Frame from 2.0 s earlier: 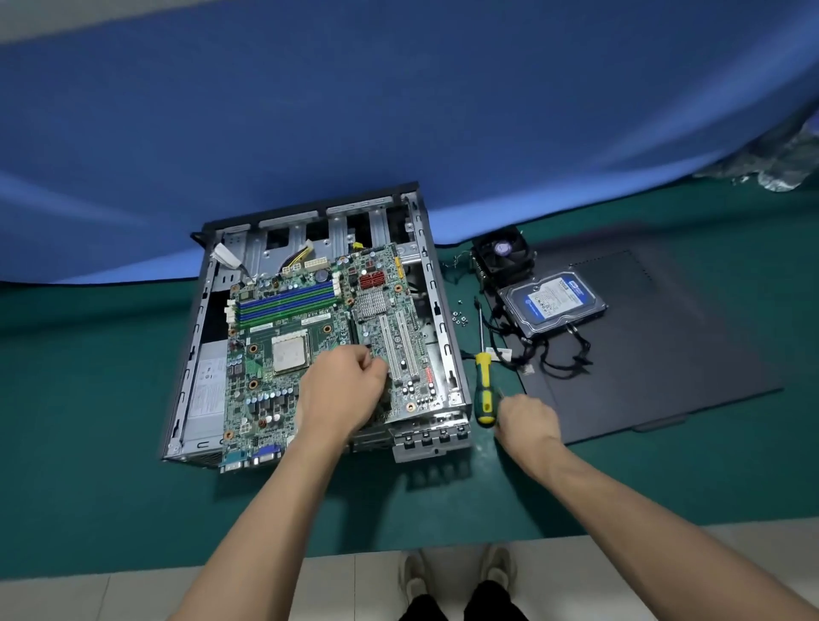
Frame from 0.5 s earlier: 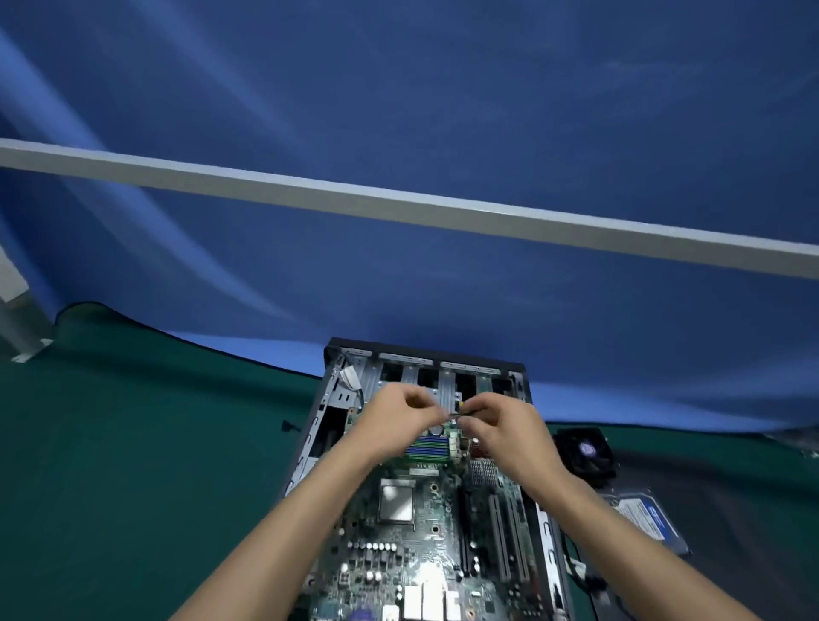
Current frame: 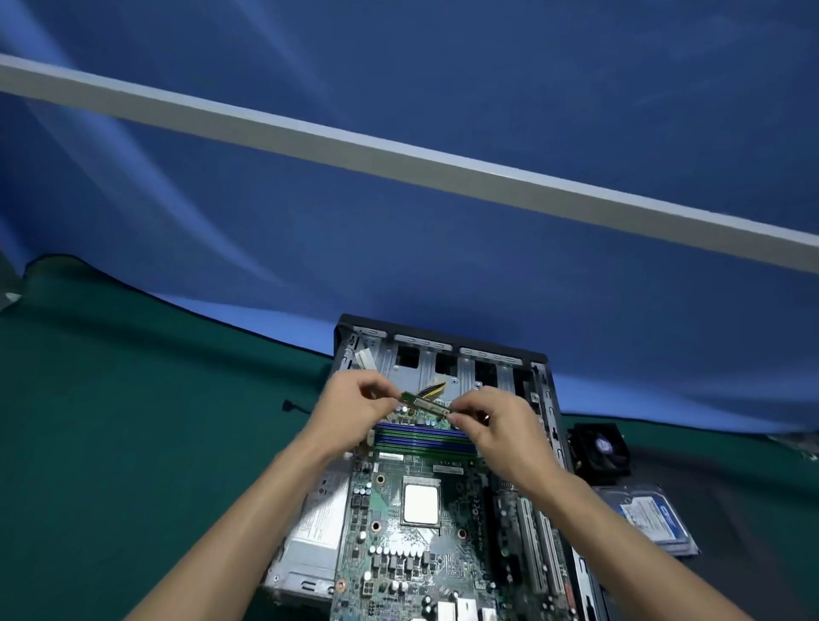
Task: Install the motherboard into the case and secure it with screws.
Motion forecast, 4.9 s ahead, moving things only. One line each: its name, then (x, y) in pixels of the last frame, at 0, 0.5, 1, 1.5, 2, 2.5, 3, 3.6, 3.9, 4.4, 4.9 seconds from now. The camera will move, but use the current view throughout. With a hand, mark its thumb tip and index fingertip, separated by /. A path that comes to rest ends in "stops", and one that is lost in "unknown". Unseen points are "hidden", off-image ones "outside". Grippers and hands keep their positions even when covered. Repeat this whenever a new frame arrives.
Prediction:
RAM stick: (426, 405) (409, 413) (401, 419) (402, 423) (439, 428) (451, 435) (455, 436) (452, 434) (451, 434) (408, 427) (404, 432)
left hand: (398, 401)/(401, 400) (373, 406)/(378, 409) (365, 408)/(380, 408) (380, 406)/(383, 415) (419, 399)/(416, 386) (442, 402)/(420, 396) (438, 412)/(416, 406) (429, 409)/(416, 395) (428, 409)/(415, 394) (389, 395)/(390, 380) (381, 424)/(366, 430)
right hand: (446, 409)/(443, 407) (426, 406)/(419, 395) (419, 411)/(411, 398) (417, 414)/(412, 403) (479, 419)/(478, 429) (480, 422)/(484, 432) (462, 417)/(483, 447) (451, 414)/(478, 445) (453, 416)/(485, 441) (400, 408)/(425, 391) (379, 419)/(419, 411)

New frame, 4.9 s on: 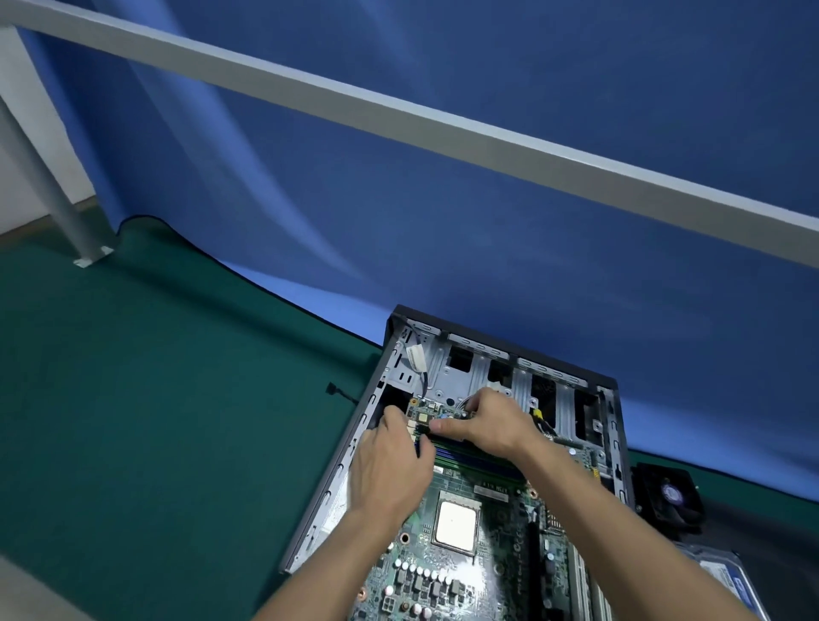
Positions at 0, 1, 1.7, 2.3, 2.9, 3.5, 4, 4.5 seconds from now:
green motherboard: (480, 528) (485, 559) (512, 611) outside (504, 602) (515, 592) (512, 587) (489, 535)
RAM stick: (448, 439) (469, 458) (490, 476) (452, 513) (477, 487) (499, 502) (495, 506) (495, 480)
yellow and black power cable bundle: (485, 408) (485, 408) (485, 408) (485, 408) (485, 408) (480, 422) (479, 423) (438, 394)
left hand: (425, 426)/(409, 430) (438, 435)/(432, 436) (444, 469)/(428, 454) (400, 511)/(392, 533) (395, 478)/(402, 502) (462, 434)/(440, 452) (456, 436)/(449, 444) (416, 416)/(409, 436)
right hand: (424, 421)/(466, 419) (481, 433)/(512, 421) (568, 546)/(603, 546) (548, 593)/(578, 588) (582, 564)/(608, 598) (600, 587)/outside (598, 596)/outside (576, 542)/(602, 595)

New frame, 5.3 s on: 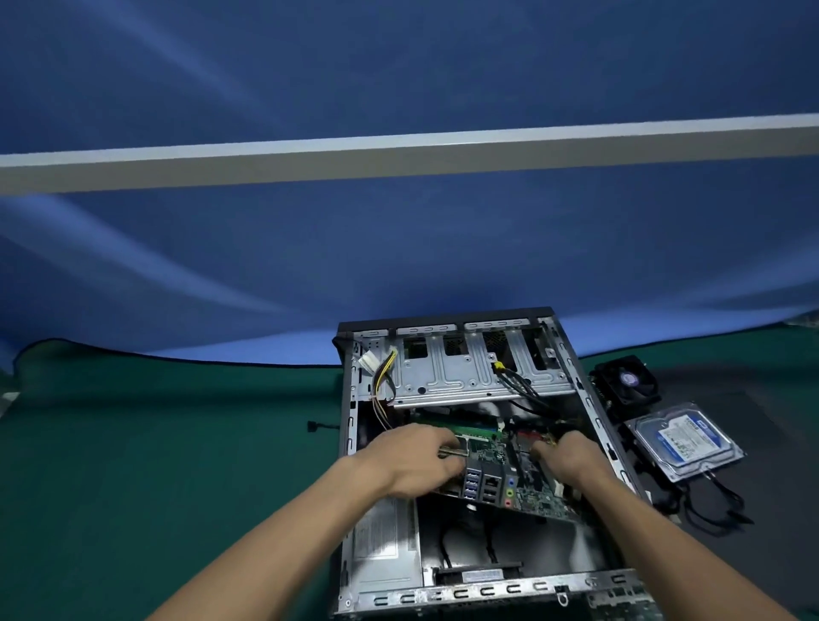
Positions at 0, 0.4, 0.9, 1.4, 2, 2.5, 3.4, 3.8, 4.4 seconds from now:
green motherboard: (476, 467) (482, 458) (486, 435) (500, 452) (480, 447) (484, 453) (495, 447) (499, 446) (490, 443)
RAM stick: (458, 421) (467, 422) (472, 421) (476, 419) (459, 410) (462, 414) hidden hidden hidden
left hand: (463, 455)/(456, 438) (439, 463)/(443, 442) (436, 433)/(447, 410) (461, 477)/(468, 452) (472, 506)/(474, 499) (457, 525)/(470, 497) (459, 517)/(460, 502) (447, 514)/(431, 498) (408, 491)/(404, 485)
right hand: (534, 441)/(558, 470) (528, 443)/(552, 467) (540, 425)/(557, 442) (524, 475)/(516, 444) (514, 468)/(507, 452) (516, 470)/(510, 454) (504, 456)/(503, 437) (506, 451)/(510, 427) (504, 452)/(504, 430)

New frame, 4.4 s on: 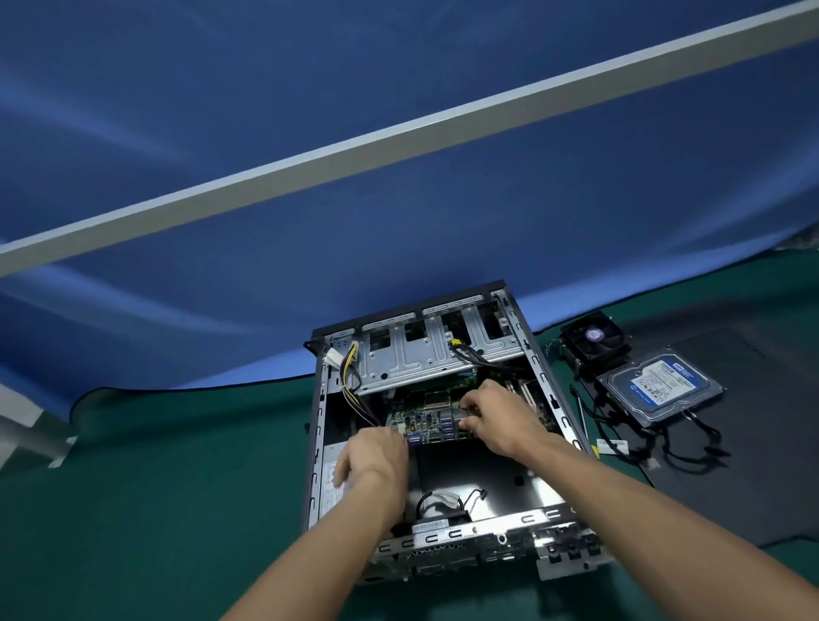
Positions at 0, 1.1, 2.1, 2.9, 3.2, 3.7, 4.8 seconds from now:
green motherboard: (445, 412) (451, 409) (437, 411) (440, 411) (437, 407) (446, 420) (461, 427)
thin power cable with small white plug: hidden (382, 444) (349, 406) (340, 409) (339, 410) (360, 410) (450, 479)
left hand: (363, 462)/(365, 459) (367, 423)/(365, 441) (348, 401)/(353, 414) (344, 402)/(351, 412) (343, 407)/(350, 416) (364, 404)/(365, 422) (440, 471)/(432, 477)
right hand: (456, 418)/(460, 399) (445, 428)/(459, 394) (433, 428)/(446, 406) (440, 414)/(453, 404) (430, 428)/(444, 394) (445, 449)/(453, 413) (472, 469)/(468, 443)

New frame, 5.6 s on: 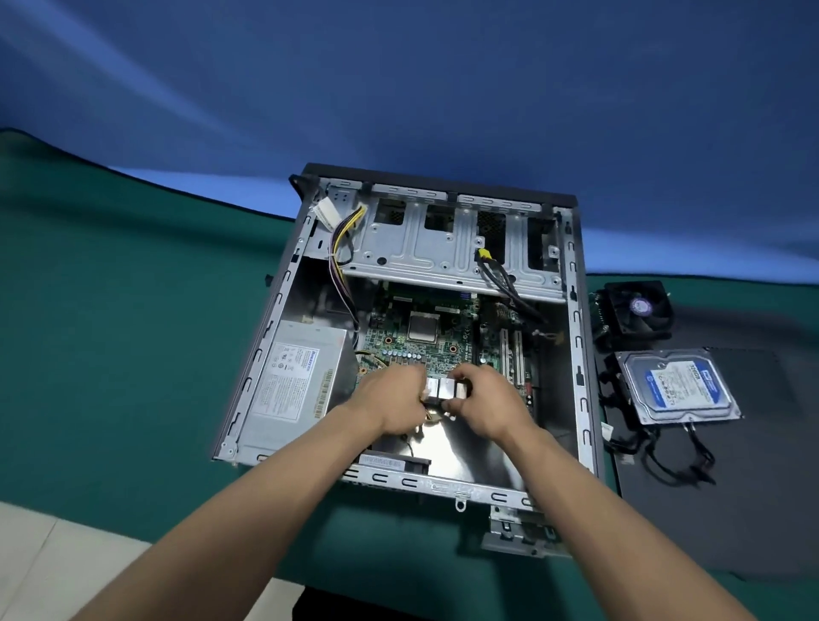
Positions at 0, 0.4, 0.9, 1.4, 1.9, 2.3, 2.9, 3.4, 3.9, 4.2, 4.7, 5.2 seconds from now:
green motherboard: (445, 348) (444, 347) (447, 374) (445, 382) (448, 398) (449, 395) (452, 396) (455, 402) (452, 402) (453, 400) (450, 404) (449, 407)
RAM stick: (427, 303) (427, 304) (426, 314) (425, 318) (432, 335) (433, 331) (435, 334) (452, 339) (455, 340) (455, 339) (448, 341) (450, 345)
thin power cable with small white plug: (372, 360) (373, 361) (413, 374) (422, 372) (420, 357) (419, 359) (366, 349) (382, 352) (375, 352) stops
left hand: (409, 402)/(418, 394) (400, 397)/(412, 376) (395, 378)/(405, 374) (400, 378)/(410, 369) (400, 374)/(410, 365) (402, 376)/(412, 365) (448, 384)/(427, 353) (468, 368)/(470, 350) (445, 371)/(440, 331) (437, 371)/(438, 334) (436, 378)/(437, 331) (434, 383)/(442, 330)
right hand: (442, 399)/(447, 371) (443, 399)/(448, 370) (463, 434)/(446, 415) (461, 387)/(489, 408) (483, 413)/(486, 410) (487, 412)/(488, 411) (486, 403)/(492, 402) (491, 389)/(495, 388) (488, 391)/(493, 395) (493, 394)/(487, 397) (485, 398)/(487, 402) (492, 408)/(492, 413)

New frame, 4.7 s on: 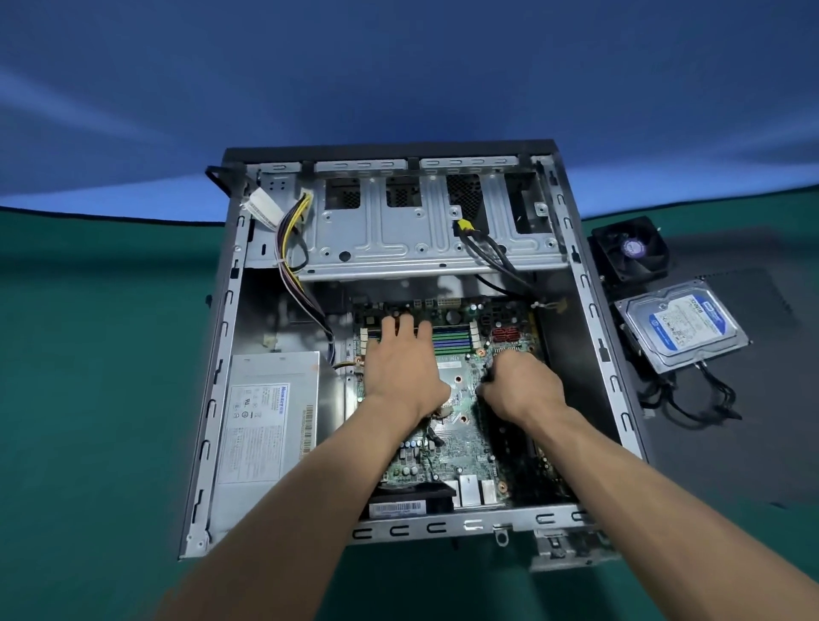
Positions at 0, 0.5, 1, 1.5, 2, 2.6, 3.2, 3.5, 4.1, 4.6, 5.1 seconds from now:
green motherboard: (454, 399) (456, 404) (484, 400) stops
yellow-handled screwdriver: hidden hidden hidden (603, 413) (608, 377) (579, 336) (680, 313) (758, 239) (665, 42) (602, 82) (584, 150)
thin power cable with small white plug: (351, 365) (351, 368) (389, 380) (440, 397) stops
small screw: hidden hidden hidden hidden hidden hidden hidden hidden outside outside (385, 113)
left hand: (433, 374)/(423, 320) (433, 381)/(428, 319) (478, 371)/(473, 349) (624, 345)/(637, 370) (606, 336)/(628, 357) (596, 315)/(621, 333) (623, 311)/(623, 331) (669, 218)/(692, 279) outside outside (375, 86)/(420, 76)
right hand: (491, 384)/(495, 389) (503, 396)/(505, 402) (617, 344)/(614, 366) (614, 384)/(619, 391) (590, 379)/(604, 389) (564, 336)/(579, 353) (634, 306)/(642, 313) (687, 241)/(695, 263) (612, 69)/(619, 23) (560, 81)/outside (550, 153)/(558, 120)

